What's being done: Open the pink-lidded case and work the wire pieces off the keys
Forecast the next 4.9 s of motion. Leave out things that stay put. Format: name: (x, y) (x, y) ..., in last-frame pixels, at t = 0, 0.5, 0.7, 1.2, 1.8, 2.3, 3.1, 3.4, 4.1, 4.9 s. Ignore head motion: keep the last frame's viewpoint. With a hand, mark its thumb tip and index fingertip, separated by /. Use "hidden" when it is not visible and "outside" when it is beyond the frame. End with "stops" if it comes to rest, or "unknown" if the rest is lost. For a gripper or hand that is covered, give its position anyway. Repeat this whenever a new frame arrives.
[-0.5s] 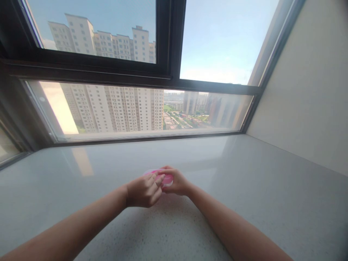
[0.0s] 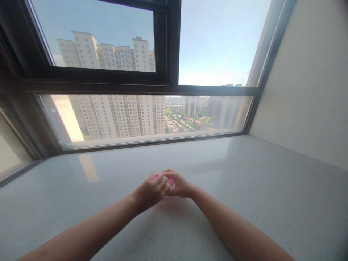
clear plastic case with pink handle: (164, 186) (166, 185) (168, 189) (165, 194) (159, 198) (156, 197) (147, 202) (146, 203) (146, 203) (143, 197)
pink oval tray: (165, 181) (168, 181) (169, 181) (167, 186) (159, 193) (155, 195) (146, 200) (145, 203) (145, 202) (148, 192)
left hand: (164, 185)/(164, 188) (163, 185)/(162, 187) (164, 187)/(161, 189) (160, 189)/(158, 193) (149, 205)/(146, 179) (142, 184)/(148, 189) (130, 178)/(138, 186) (133, 178)/(142, 180) (131, 181)/(140, 183) (129, 179)/(136, 179)
right hand: (164, 196)/(158, 178) (169, 202)/(163, 176) (171, 194)/(168, 178) (167, 199)/(164, 183) (168, 213)/(161, 173) (164, 212)/(169, 167) (158, 207)/(155, 206) (157, 209)/(157, 210) (159, 197)/(157, 198) (163, 199)/(156, 202)

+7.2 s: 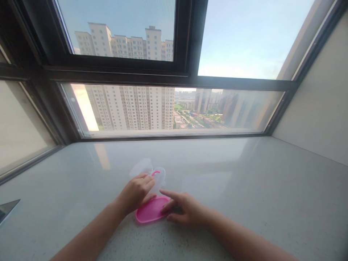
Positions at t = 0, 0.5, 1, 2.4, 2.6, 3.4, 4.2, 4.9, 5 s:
clear plastic case with pink handle: (148, 175) (140, 161) (117, 154) (185, 165) (186, 164) (182, 167) (174, 170) stops
pink oval tray: (153, 210) (153, 210) (153, 210) (150, 199) (150, 199) (151, 199) (154, 201) (147, 199) (148, 198)
left hand: (156, 193)/(158, 185) (141, 174)/(145, 165) (117, 156)/(121, 154) (145, 170)/(144, 163) (140, 170)/(138, 164) (153, 188)/(148, 171) (165, 206)/(170, 198) (162, 204)/(167, 203) (163, 204)/(167, 204)
right hand: (169, 223)/(161, 191) (170, 221)/(161, 204) (171, 220)/(162, 211) (188, 178)/(192, 163) (188, 177)/(196, 158) (188, 179)/(191, 164) (185, 179)/(187, 161) (177, 180)/(187, 158) (175, 179)/(185, 157)

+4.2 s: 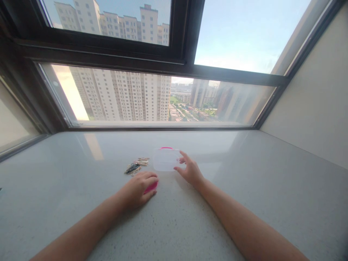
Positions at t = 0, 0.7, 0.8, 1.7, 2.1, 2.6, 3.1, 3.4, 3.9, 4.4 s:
clear plastic case with pink handle: (166, 159) (165, 159) (164, 158) (155, 151) stops
pink oval tray: (145, 188) (139, 186) (139, 185) (125, 184) stops
left hand: (156, 192)/(161, 185) (153, 190)/(158, 190) (154, 190)/(158, 190) (145, 186)/(156, 184) (152, 189)/(157, 188) (152, 184)/(151, 189) stops
right hand: (176, 168)/(179, 152) (169, 168)/(180, 148) (166, 168)/(178, 147) (163, 160)/(170, 149) (167, 182)/(173, 184) (163, 186)/(176, 185) (164, 188)/(177, 185) (164, 188)/(177, 186) (163, 191)/(176, 189) (164, 192)/(177, 190)

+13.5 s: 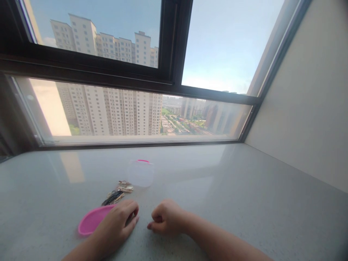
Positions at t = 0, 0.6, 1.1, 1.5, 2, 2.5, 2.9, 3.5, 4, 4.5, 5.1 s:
left hand: (136, 217)/(135, 222) (136, 217)/(135, 222) (136, 217)/(135, 222) (136, 217)/(135, 222) (136, 217)/(136, 222) (134, 217)/(134, 224) (134, 217)/(135, 224) (133, 223)/(133, 230) stops

